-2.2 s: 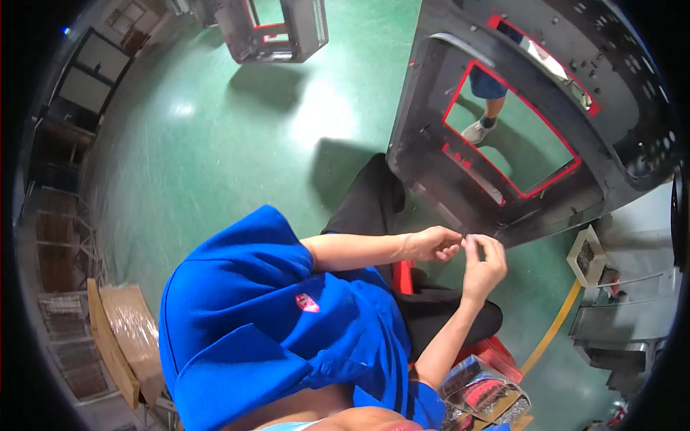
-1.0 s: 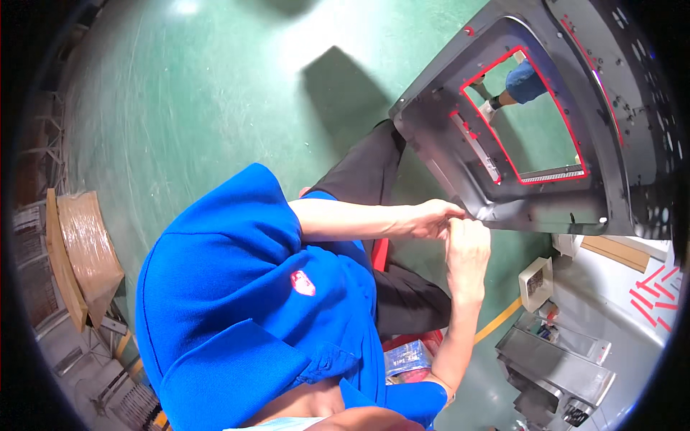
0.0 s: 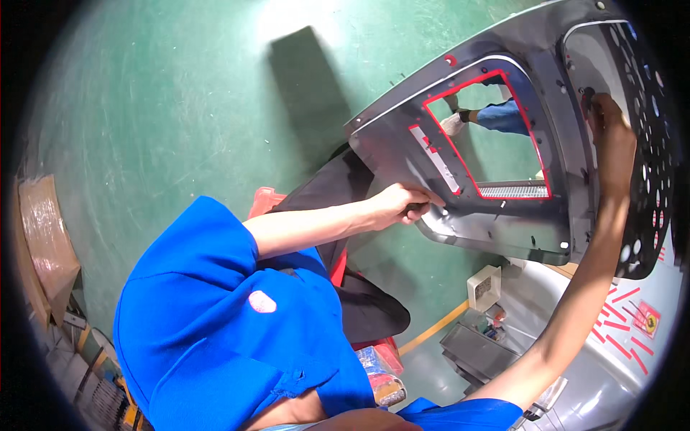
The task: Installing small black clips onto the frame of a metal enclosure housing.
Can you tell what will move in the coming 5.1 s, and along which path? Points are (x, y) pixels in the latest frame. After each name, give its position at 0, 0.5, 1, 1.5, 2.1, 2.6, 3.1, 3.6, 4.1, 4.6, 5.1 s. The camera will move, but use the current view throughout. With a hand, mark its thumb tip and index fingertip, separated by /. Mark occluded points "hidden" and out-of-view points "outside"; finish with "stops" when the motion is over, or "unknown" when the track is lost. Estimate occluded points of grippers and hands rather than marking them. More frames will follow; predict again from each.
gray metal enclosure housing: (523, 140) (530, 152) (527, 161) (508, 162) (512, 147) (508, 147) (497, 200) (494, 242) stops
handful of small black clips: (413, 208) (417, 214) hidden hidden hidden hidden (405, 253) (414, 286) (420, 313) (425, 335) (425, 329)
small black clip: hidden hidden hidden hidden hidden hidden hidden hidden hidden (502, 372) (512, 354)
left hand: (428, 200)/(440, 204) (431, 206)/(442, 206) (448, 195)/(450, 218) (488, 183)/(477, 227) (411, 211)/(417, 201) (409, 216)/(416, 208) (415, 239)/(423, 248) (429, 307)/(434, 313) (437, 326)/(439, 335) (437, 325)/(439, 333) (436, 318)/(439, 329)
right hand: (596, 107)/(597, 99) (595, 108)/(600, 104) (609, 133)/(617, 134) (544, 192)/(546, 182) (595, 79)/(593, 71) unknown

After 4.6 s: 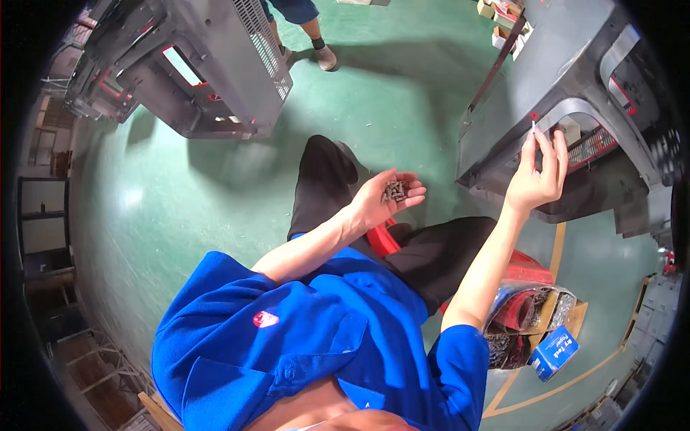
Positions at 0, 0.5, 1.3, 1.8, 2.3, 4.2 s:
gray metal enclosure housing: (571, 113) (571, 113) (545, 108) (502, 132) stops
handful of small black clips: (394, 192) (389, 186) (399, 183) (398, 180) (395, 176) hidden
small black clip: (534, 126) (517, 91) (476, 57) hidden hidden hidden
left hand: (391, 169)/(411, 176) (384, 164)/(408, 172) (396, 161)/(425, 173) (391, 157)/(409, 165) (391, 150)/(406, 159) (350, 143)/(361, 185)
right hand: (531, 133)/(539, 129) (518, 99)/(522, 96) (481, 59)/(484, 57) (396, 168)/(399, 159) (388, 155)/(387, 149) (360, 95)/(347, 72)

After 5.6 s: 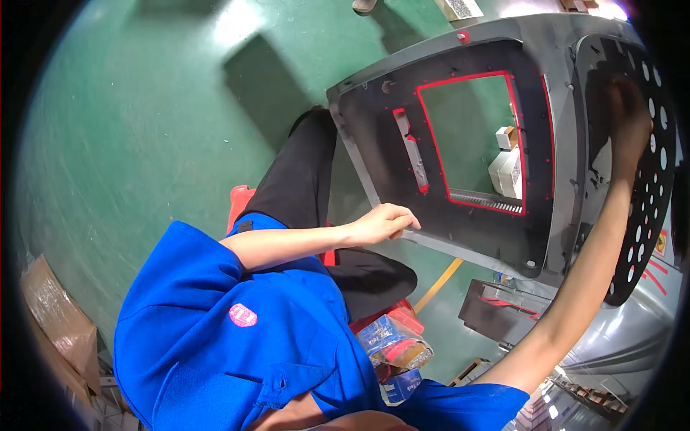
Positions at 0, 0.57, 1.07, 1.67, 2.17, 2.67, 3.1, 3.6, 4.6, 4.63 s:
gray metal enclosure housing: (507, 151) (506, 153) (488, 158) (486, 168) (514, 190) (514, 190) (505, 178) (502, 156) (452, 83) (452, 83)
handful of small black clips: hidden hidden hidden hidden hidden (410, 272) hidden hidden (404, 251) (404, 247)
small black clip: hidden hidden hidden hidden hidden hidden (496, 247) (494, 228) hidden hidden
left hand: (412, 220)/(417, 229) (407, 218)/(408, 226) (404, 227)/(407, 235) (418, 244)/(420, 256) (433, 269)/(415, 294) (431, 249)/(429, 272) (419, 224)/(431, 211) (422, 218)/(436, 201) (416, 221)/(434, 234) (415, 218)/(433, 231)
right hand: (612, 87)/(611, 74) (587, 96)/(580, 81) unknown

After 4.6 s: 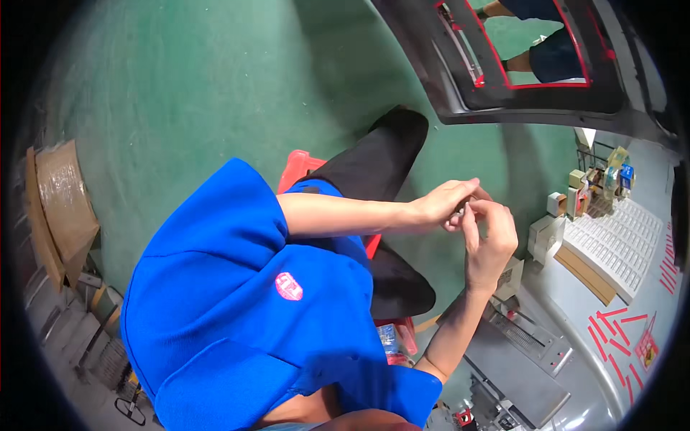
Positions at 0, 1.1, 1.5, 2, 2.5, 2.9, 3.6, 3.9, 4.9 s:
gray metal enclosure housing: (536, 59) (529, 24) (527, 18) outside (542, 16) outside (442, 5) stops
gray metal enclosure housing: (514, 372) (514, 372) (514, 372) (514, 372) (514, 372) (514, 372) (514, 372) (514, 372) (533, 381)
handful of small black clips: (458, 212) hidden hidden hidden hidden hidden hidden hidden (457, 333)
left hand: (479, 181)/(490, 207) (458, 116)/(467, 127) (462, 122)/(474, 137) (477, 81)/(505, 80) (504, 72)/(501, 49) (482, 37)/(482, 21) (487, 130)/(502, 111) (462, 264)/(475, 271) (467, 332)/(478, 326)

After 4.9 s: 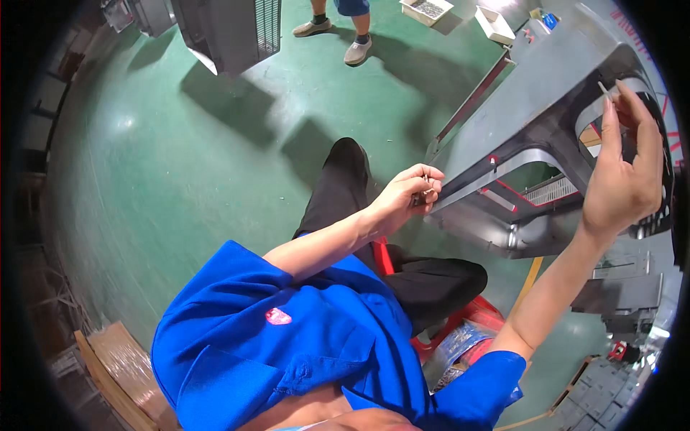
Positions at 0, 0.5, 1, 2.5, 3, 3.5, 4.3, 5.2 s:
gray metal enclosure housing: (544, 151) (512, 149) (534, 191) (524, 155) (535, 145) (571, 109) (617, 186) (583, 115)
handful of small black clips: (420, 197) (409, 181) hidden hidden hidden hidden hidden hidden
small black clip: hidden hidden hidden (539, 92) (559, 99) hidden hidden hidden
left hand: (428, 187)/(439, 175) (421, 164)/(432, 161) (426, 167)/(439, 174) (420, 136)/(431, 127) (430, 159)/(443, 145) (442, 164)/(451, 142) (471, 214)/(478, 193) (450, 220)/(452, 191)

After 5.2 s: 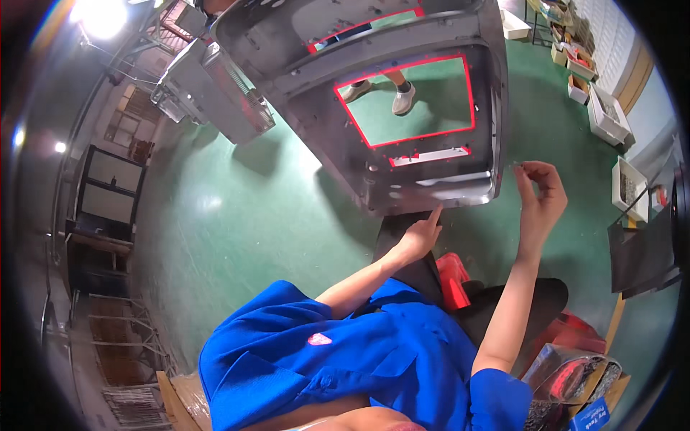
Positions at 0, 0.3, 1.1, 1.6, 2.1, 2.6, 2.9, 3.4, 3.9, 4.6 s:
gray metal enclosure housing: (394, 97) (405, 124) (397, 149) (432, 129) stops
handful of small black clips: hidden hidden hidden hidden (480, 270) (485, 278) (491, 285) (488, 287) hidden hidden
small black clip: (514, 165) (522, 149) (484, 246) (480, 250) (564, 266) (640, 278) (636, 282) (632, 278) hidden hidden
left hand: (440, 229)/(436, 204) (431, 225)/(427, 199) (429, 219)/(423, 193) (461, 236)/(468, 243) (487, 258)/(498, 260) (494, 269)/(506, 268) (499, 275)/(511, 275) (500, 272)/(506, 279) (542, 281)/(550, 276) (521, 264)/(523, 270)
right hand: (520, 172)/(523, 171) (527, 155)/(531, 154) (488, 247)/(489, 245) (487, 254)/(488, 253) (586, 266)/(590, 267) (638, 283)/(641, 285) (633, 286)/(637, 288) (627, 280)/(633, 282) (537, 293)/(541, 286) (654, 222)/(658, 224)

